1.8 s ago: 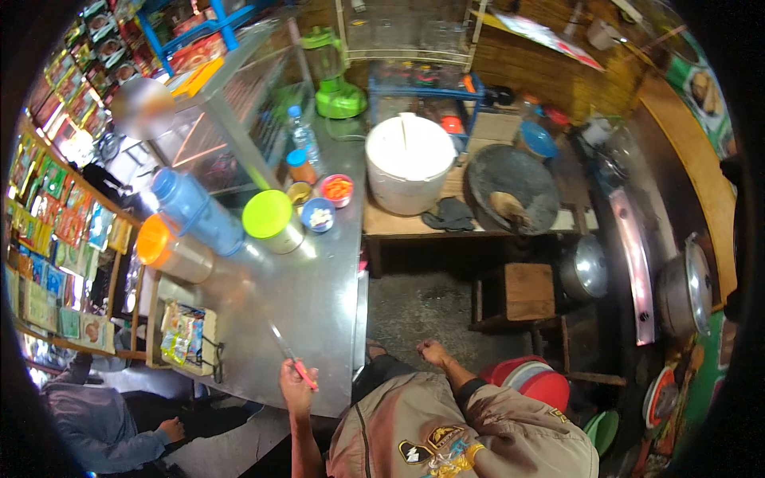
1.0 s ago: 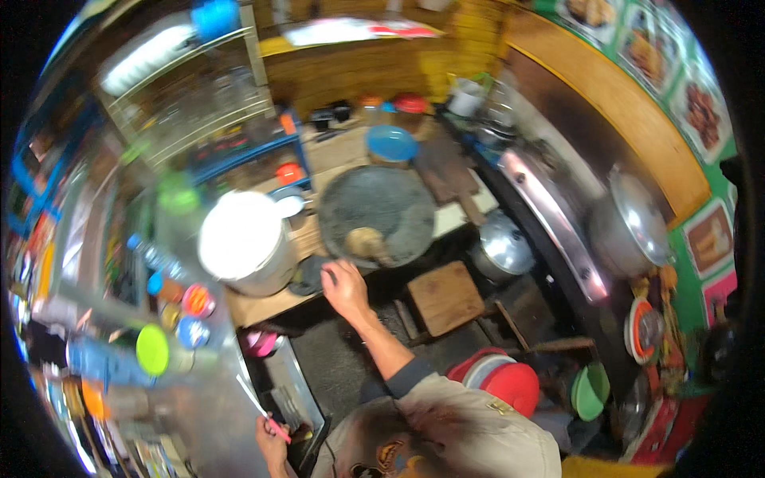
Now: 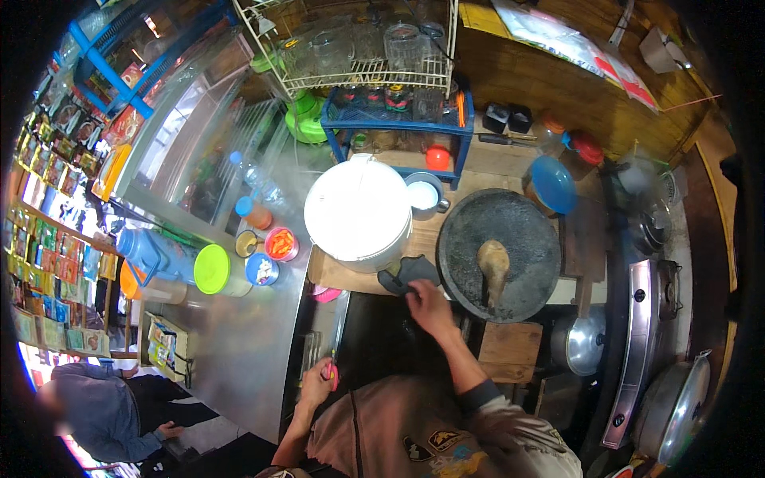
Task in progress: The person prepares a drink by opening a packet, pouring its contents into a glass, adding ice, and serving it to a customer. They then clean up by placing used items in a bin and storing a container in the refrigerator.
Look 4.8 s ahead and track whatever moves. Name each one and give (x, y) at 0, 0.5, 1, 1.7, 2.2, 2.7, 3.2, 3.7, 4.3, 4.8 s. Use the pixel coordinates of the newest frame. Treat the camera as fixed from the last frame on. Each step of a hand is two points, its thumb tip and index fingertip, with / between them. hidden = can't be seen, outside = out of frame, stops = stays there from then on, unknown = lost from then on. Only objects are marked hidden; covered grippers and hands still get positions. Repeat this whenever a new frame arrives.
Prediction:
pink-handled scissors: (331, 369) (337, 363) (384, 352) (270, 389) (232, 371) (234, 362) (247, 370) (238, 400) (235, 434) (203, 413)
dark grey cloth: (409, 275) (395, 316) (414, 309) (413, 269) (413, 269) (413, 269) (413, 269) (413, 269) (413, 269) hidden
clear glass mug: (408, 48) (408, 48) (408, 48) (408, 48) (408, 48) (409, 42) (402, 50) (230, 278) (212, 355) (192, 353)
left hand: (337, 378)/(330, 362) (356, 372)/(338, 345) (401, 368)/(389, 339) (281, 393)/(270, 384) (240, 374)/(234, 369) (241, 363)/(236, 360) (252, 369)/(247, 367) (246, 397)/(239, 398) (243, 433)/(236, 433) (213, 415)/(205, 415)
right hand: (413, 297)/(419, 277) (405, 304)/(405, 299) (423, 301)/(420, 295) (396, 368)/(398, 367) (362, 261)/(364, 252) (393, 49)/(436, 33) (390, 51)/(424, 34) (255, 241)/(252, 252) (224, 334)/(229, 351) (237, 343)/(245, 367)

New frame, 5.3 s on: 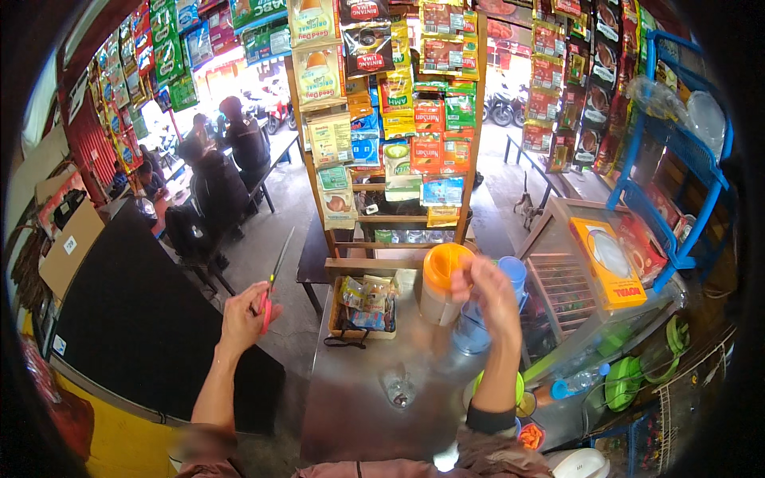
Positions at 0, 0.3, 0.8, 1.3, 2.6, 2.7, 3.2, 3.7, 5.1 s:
pink-handled scissors: (270, 290) (263, 236) (272, 215) (284, 223) (333, 306) (322, 327) (336, 329) (341, 327) (369, 307)
green drink sachet: (461, 105) (461, 105) (460, 90) (435, 83) (401, 312) (406, 304) (388, 319) (386, 320) (429, 403)
left hand: (278, 312)/(268, 291) (267, 260)/(260, 231) (274, 242)/(268, 210) (289, 249)/(284, 220) (342, 331)/(339, 301) (318, 348)/(323, 322) (324, 344)/(335, 324) (333, 338)/(341, 328) (368, 316)/(364, 312)
right hand: (473, 267)/(460, 261) (428, 162)/(424, 163) (435, 89)/(435, 97) (439, 83)/(441, 82) (404, 298)/(403, 288) (406, 299)/(409, 281) (383, 315)/(389, 287) (380, 315)/(386, 290) (439, 393)/(439, 390)

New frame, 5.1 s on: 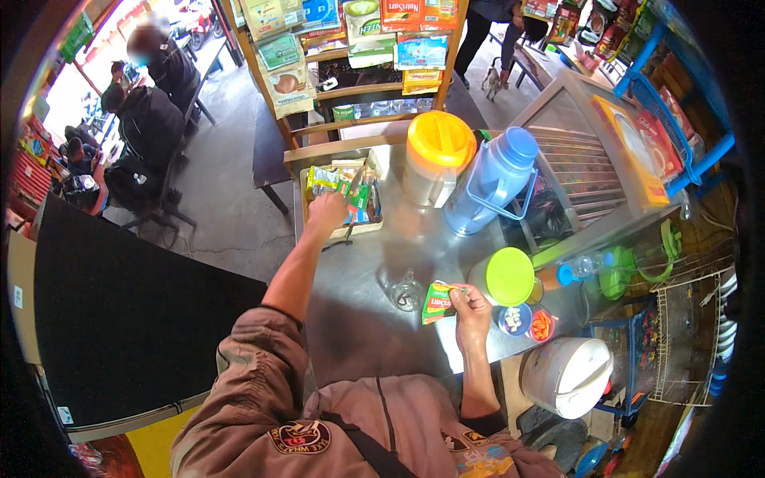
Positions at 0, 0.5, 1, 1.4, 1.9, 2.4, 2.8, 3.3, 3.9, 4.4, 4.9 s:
clear glass mug: (405, 293) (405, 293) (405, 293) (411, 297) (411, 304) (414, 304) (411, 305) (409, 305) (413, 300) (418, 298) (436, 299)
green drink sachet: (440, 302) (382, 315) (381, 296) (407, 300) (411, 302) (416, 305) (415, 309) (409, 307) (411, 298) (392, 265) (400, 269)
left hand: (346, 209)/(340, 206) (379, 310)/(376, 293) (376, 280)/(380, 271) (395, 283)/(402, 276) (405, 300)/(419, 288) (405, 303)/(405, 288) (410, 295)/(409, 287) (415, 293)/(410, 286) (412, 290)/(407, 284) (393, 253)/(377, 237) (430, 172)/(428, 183)
right hand: (452, 291)/(451, 287) (387, 308)/(394, 305) (403, 318)/(433, 299) (389, 305)/(420, 280) (388, 307)/(417, 287) (395, 309)/(423, 283) (390, 307)/(420, 283) (392, 305)/(420, 282) (397, 307)/(423, 278) (396, 310)/(431, 281) (418, 320)/(444, 284)

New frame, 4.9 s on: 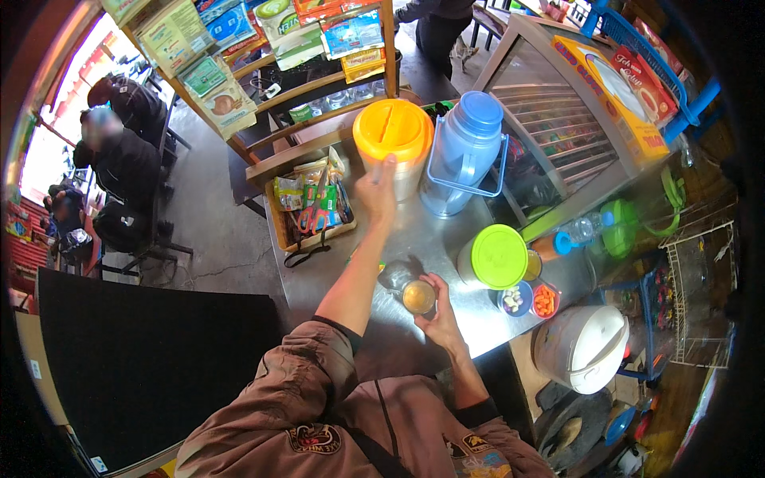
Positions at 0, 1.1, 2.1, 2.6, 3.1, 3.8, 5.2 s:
clear glass mug: (418, 296) (409, 299) (407, 307) stops
pitcher with orange lid: (393, 146) (331, 318) (350, 331) (349, 330) (348, 331) (344, 327) (336, 311)
left hand: (391, 159)/(393, 171) (295, 322)/(295, 320) (323, 333)/(316, 336) (322, 334)/(318, 330) (320, 334)/(317, 331) (297, 331)/(296, 337) (289, 318)/(289, 325)
right hand: (408, 318)/(430, 276) (394, 311)/(418, 279) (388, 319)/(415, 285) (418, 331)/(452, 301) (468, 326)/(490, 310) (530, 306)/(535, 301) (545, 281)/(541, 275)

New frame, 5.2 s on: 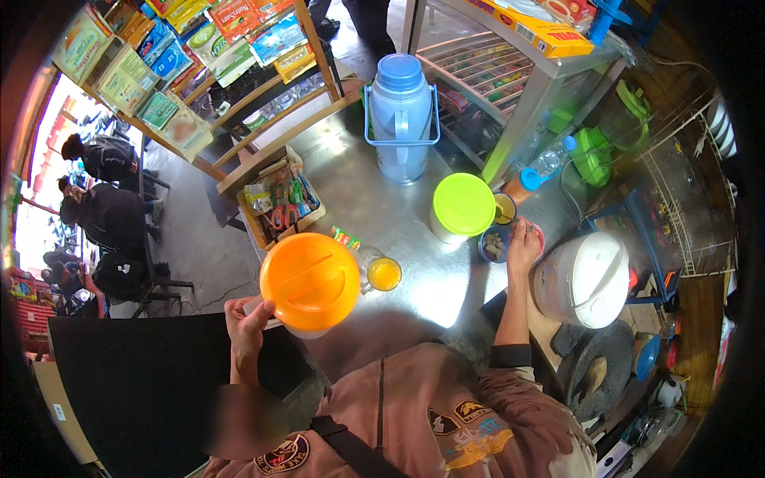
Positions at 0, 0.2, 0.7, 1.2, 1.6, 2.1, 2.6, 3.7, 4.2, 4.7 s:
pitcher with orange lid: (310, 286) (319, 297) (324, 297) (331, 299) (325, 299) (277, 203) (325, 113) (333, 124) stops
metal spoon: hidden (515, 217) (529, 219) (530, 221) (527, 219) (474, 259) (392, 272) (394, 284) (392, 278) (389, 277)
left hand: (268, 301)/(272, 310) (284, 313)/(288, 312) (299, 310)/(300, 312) (305, 312)/(305, 314) (297, 315)/(298, 316) (219, 243)/(229, 264) (298, 120)/(313, 138) (351, 237)/(340, 231) (381, 289)/(377, 289) (384, 286)/(381, 287)
right hand: (523, 221)/(519, 217) (523, 229)/(521, 220) (537, 239)/(535, 227) (538, 239)/(536, 228) (548, 240)/(541, 231) (523, 271)/(507, 270) (396, 284)/(392, 277) (397, 285)/(393, 281) (393, 282)/(392, 279) (396, 273)/(393, 272)

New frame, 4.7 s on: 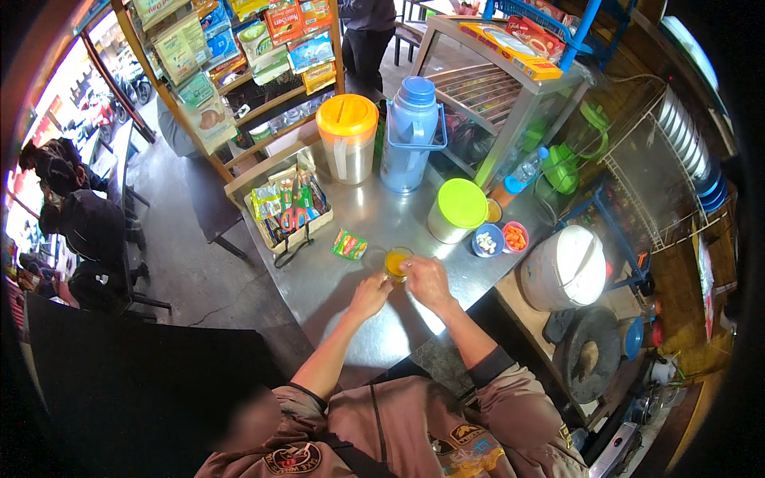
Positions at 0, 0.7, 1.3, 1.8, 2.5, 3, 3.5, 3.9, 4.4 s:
clear glass mug: (398, 264) (397, 263) (398, 261) (398, 263) (402, 265) (429, 315) (433, 440) outside (424, 475)
metal spoon: (402, 268) (399, 267) (404, 255) (406, 263) (509, 217) hidden hidden hidden hidden
left hand: (392, 282)/(387, 285) (387, 268)/(386, 291) (388, 269)/(386, 291) (388, 269)/(387, 288) (389, 274)/(388, 292) (409, 314)/(403, 330) (420, 427)/(405, 432) (410, 471)/(396, 471) (410, 468)/(399, 472)
right hand: (408, 263)/(405, 263) (406, 263)/(402, 264) (404, 263)/(402, 264) (411, 271)/(409, 268) (531, 224)/(525, 222) (508, 269)/(508, 265) outside outside outside

